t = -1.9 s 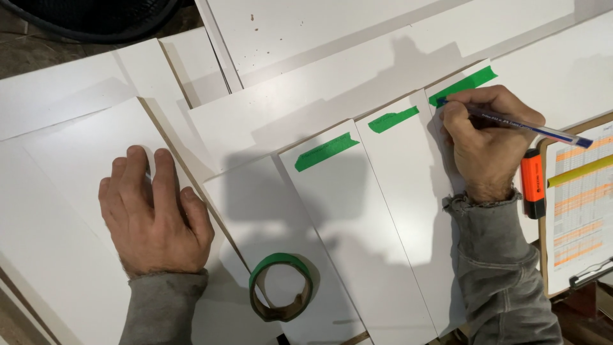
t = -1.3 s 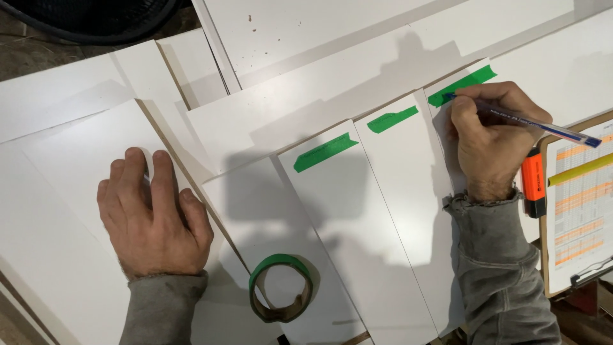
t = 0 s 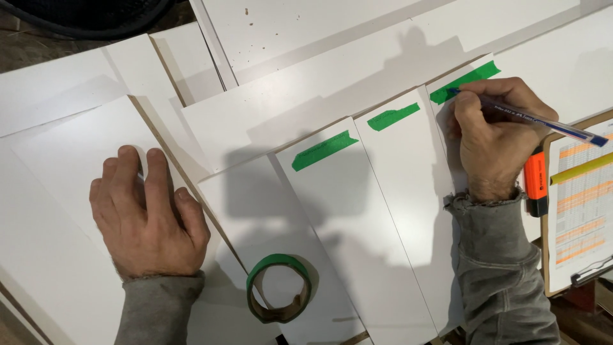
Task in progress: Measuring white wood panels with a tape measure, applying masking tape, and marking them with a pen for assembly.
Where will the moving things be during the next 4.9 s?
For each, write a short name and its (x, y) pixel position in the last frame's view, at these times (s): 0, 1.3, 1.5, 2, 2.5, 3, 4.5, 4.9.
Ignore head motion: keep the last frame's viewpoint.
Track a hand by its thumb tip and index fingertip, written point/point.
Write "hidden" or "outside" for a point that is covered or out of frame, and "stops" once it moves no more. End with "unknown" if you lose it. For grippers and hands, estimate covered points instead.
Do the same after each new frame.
blue ballpoint pen: (527, 116) (535, 116) (531, 113) (529, 110) (533, 114) (536, 115) (538, 110) (539, 109)
right hand: (471, 94)/(465, 97) (484, 90)/(483, 88) (476, 93)/(472, 91) (473, 89)/(469, 90) (477, 85)/(474, 86) (481, 84)/(478, 85) (483, 80)/(480, 85) (485, 79)/(484, 86)

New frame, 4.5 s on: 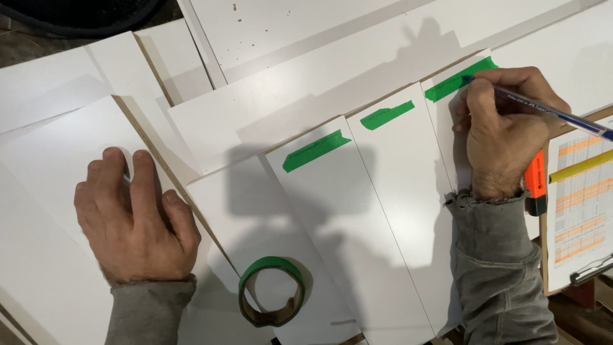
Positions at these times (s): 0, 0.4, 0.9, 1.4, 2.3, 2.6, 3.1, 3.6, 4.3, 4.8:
blue ballpoint pen: (540, 107) (542, 106) (422, 190) (360, 193) (365, 189) (371, 186) (456, 160) (450, 154) (454, 150) (509, 135)
right hand: (482, 77)/(480, 82) (485, 76)/(484, 83) (359, 163)/(356, 152) (300, 168)/(305, 162) (304, 163)/(312, 162) (311, 162)/(316, 160) (399, 129)/(398, 130) (396, 123)/(397, 119) (397, 123)/(395, 126) (451, 110)/(446, 114)

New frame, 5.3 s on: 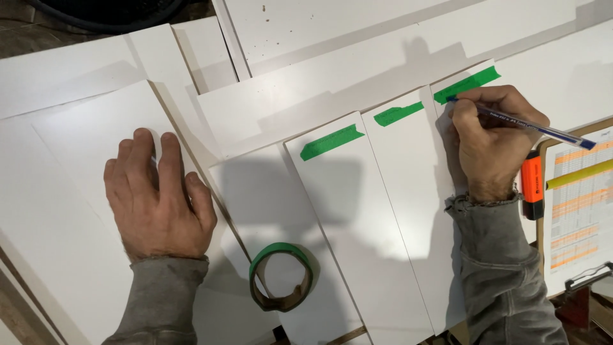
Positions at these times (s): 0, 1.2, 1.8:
blue ballpoint pen: (521, 122) (523, 121) (522, 222)
right hand: (468, 102)/(462, 104) (469, 96)/(466, 105) (527, 192)/(518, 186)

